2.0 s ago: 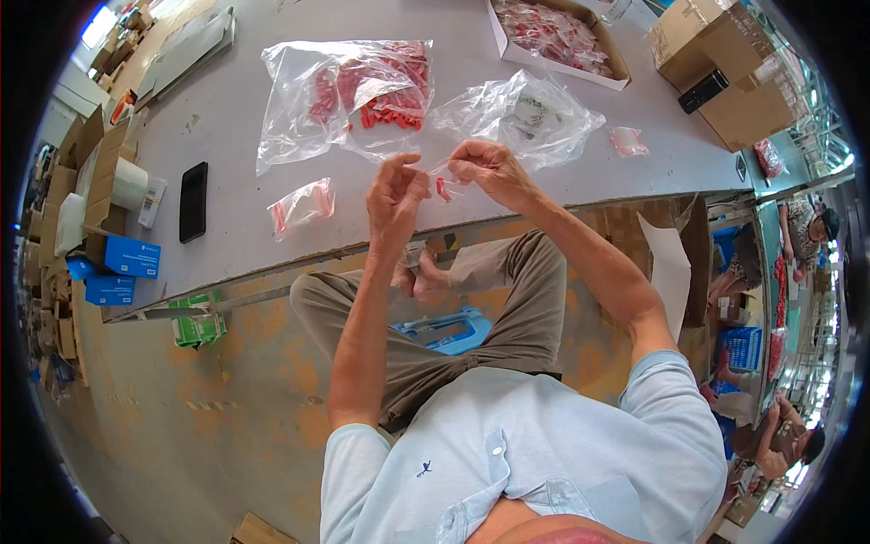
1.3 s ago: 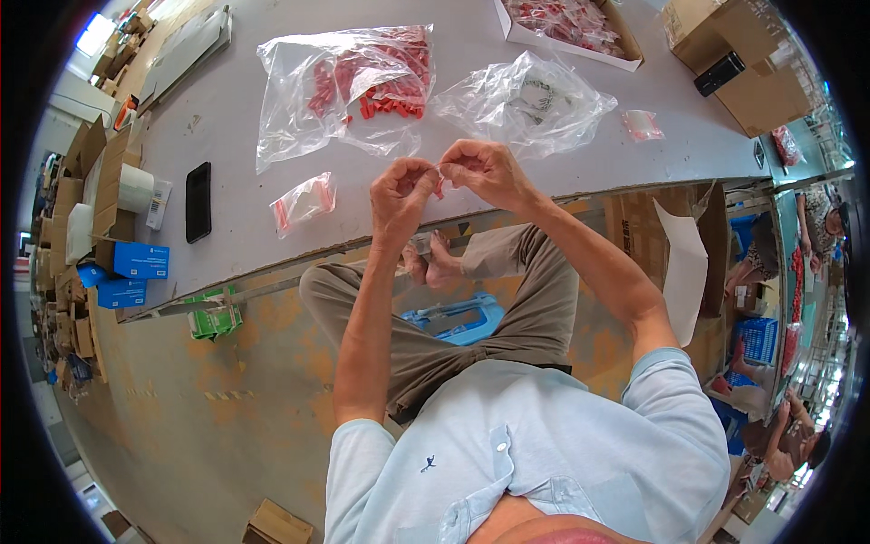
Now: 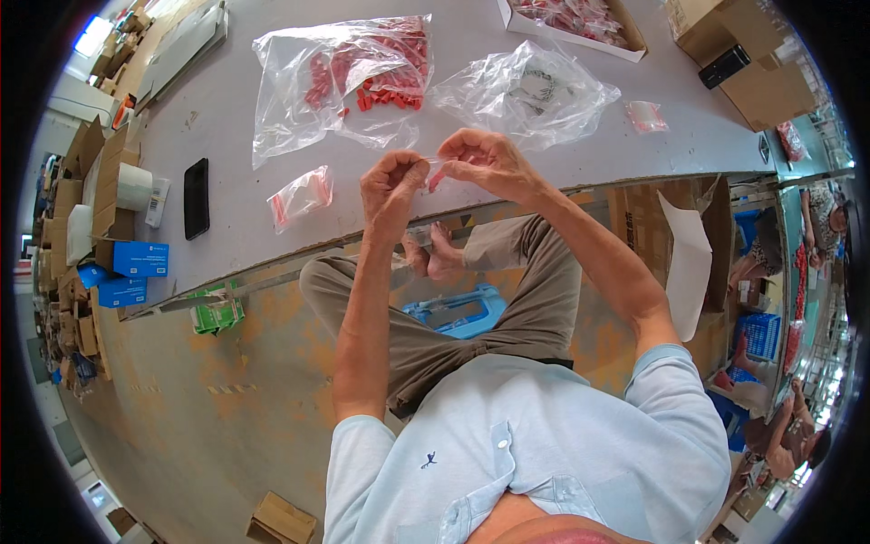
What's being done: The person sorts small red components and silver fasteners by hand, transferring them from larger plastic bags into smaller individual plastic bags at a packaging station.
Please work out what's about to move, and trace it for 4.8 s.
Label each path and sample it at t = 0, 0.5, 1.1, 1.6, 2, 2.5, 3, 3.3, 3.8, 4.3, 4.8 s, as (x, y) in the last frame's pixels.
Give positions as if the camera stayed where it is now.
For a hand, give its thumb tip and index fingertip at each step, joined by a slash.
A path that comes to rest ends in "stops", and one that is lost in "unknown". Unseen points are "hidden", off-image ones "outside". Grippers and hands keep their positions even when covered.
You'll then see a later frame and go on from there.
small clear zip bag with red parts: (438, 177) (443, 174) (440, 173) (515, 56) hidden hidden hidden hidden hidden hidden hidden
small clear zip bag: hidden hidden hidden hidden hidden hidden hidden hidden hidden (332, 175) (400, 150)
left hand: (423, 165)/(421, 161) (425, 164)/(424, 161) (419, 162)/(420, 159) (428, 169)/(428, 167) (423, 174)/(422, 172) outside/(223, 507) outside (294, 213)/(289, 208) (310, 210)/(302, 197) (312, 207)/(305, 195) (343, 203)/(344, 202)
right hand: (448, 162)/(445, 158) (455, 161)/(454, 161) (453, 161)/(453, 158) (535, 63)/(529, 64) (463, 160)/(458, 158) (391, 190)/(386, 185) (335, 180)/(328, 175) (320, 184)/(336, 181) (329, 177)/(335, 176) (350, 172)/(351, 166) (414, 148)/(413, 140)

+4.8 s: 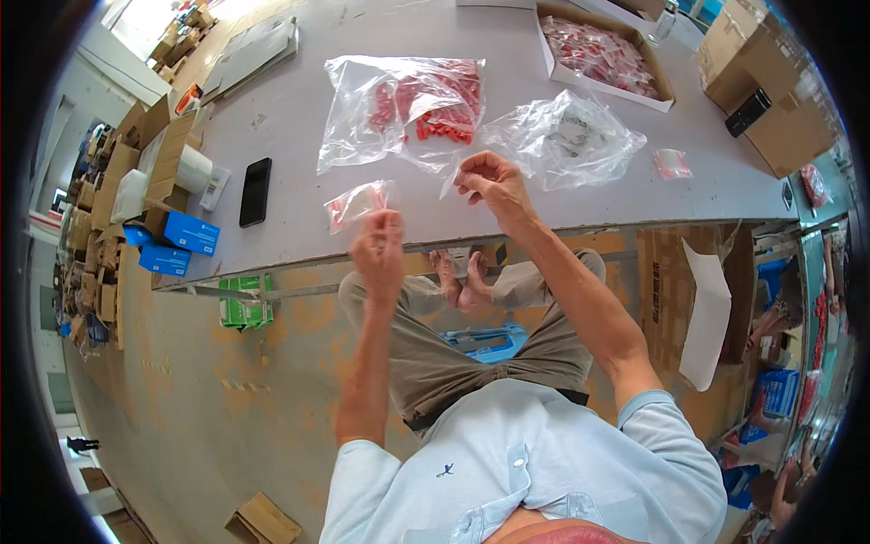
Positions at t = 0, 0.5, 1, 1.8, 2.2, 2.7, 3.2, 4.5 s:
small clear zip bag: (450, 177) (482, 196) (483, 190) (503, 195) (513, 206) hidden hidden hidden
left hand: (395, 216)/(395, 217) (469, 207)/(477, 206) (472, 201)/(468, 202) (506, 211)/(502, 210) (507, 212)/(503, 211) (504, 208)/(503, 210) (512, 207)/(504, 213) (524, 213)/(518, 218)
right hand: (462, 177)/(462, 170) (513, 203)/(513, 195) (517, 199)/(518, 192) (516, 203)/(510, 207) (519, 209)/(517, 206) (522, 201)/(518, 207) (523, 211)/(523, 210) (536, 222)/(534, 219)

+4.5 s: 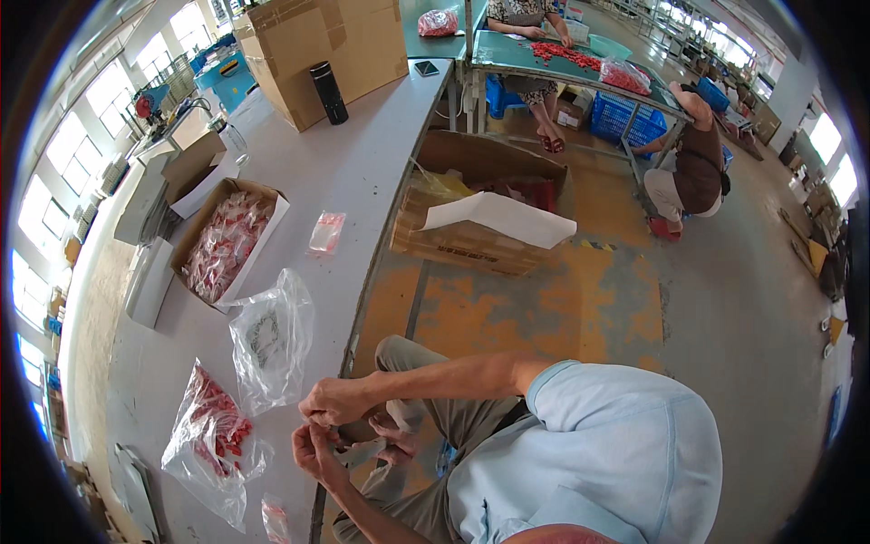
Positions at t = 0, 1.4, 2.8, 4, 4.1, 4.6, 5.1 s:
small clear zip bag: hidden (318, 410) (299, 423) (294, 423) (293, 422) (293, 420) (285, 423)
left hand: (309, 425)/(314, 429) (309, 416)/(308, 420) (298, 432)/(295, 432) (297, 431)/(294, 430) stops
right hand: (319, 419)/(317, 418) (322, 406)/(325, 403) (263, 327)/(260, 332) (271, 323)/(271, 322) (270, 323)/(270, 322) (255, 322)/(256, 323) (280, 412)/(278, 413)

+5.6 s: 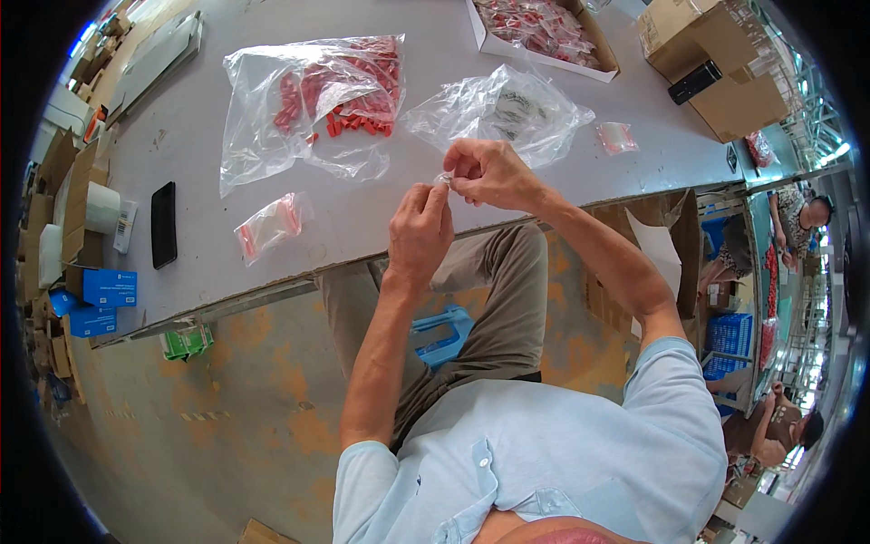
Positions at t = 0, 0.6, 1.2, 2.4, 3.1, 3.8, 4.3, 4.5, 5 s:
small clear zip bag: (443, 181) (444, 182) (398, 177) (393, 180) (400, 184) (399, 183) (402, 190) (395, 199) (386, 205)
small red plastic part: hidden hidden hidden hidden (364, 124) (389, 163) (404, 188) hidden hidden
left hand: (441, 201)/(445, 186) (441, 199)/(445, 187) (396, 192)/(395, 187) (395, 197)/(397, 188) (395, 199)/(395, 190) (395, 197)/(395, 189) (391, 198)/(393, 187) (383, 198)/(382, 185) (377, 195)/(377, 194)
right hand: (457, 181)/(452, 172) (448, 174)/(444, 163) (382, 131)/(379, 129) (366, 136)/(365, 131) (369, 132)/(372, 129) (391, 156)/(387, 152) (414, 175)/(407, 167) (407, 183)/(404, 180) (402, 191)/(399, 191)

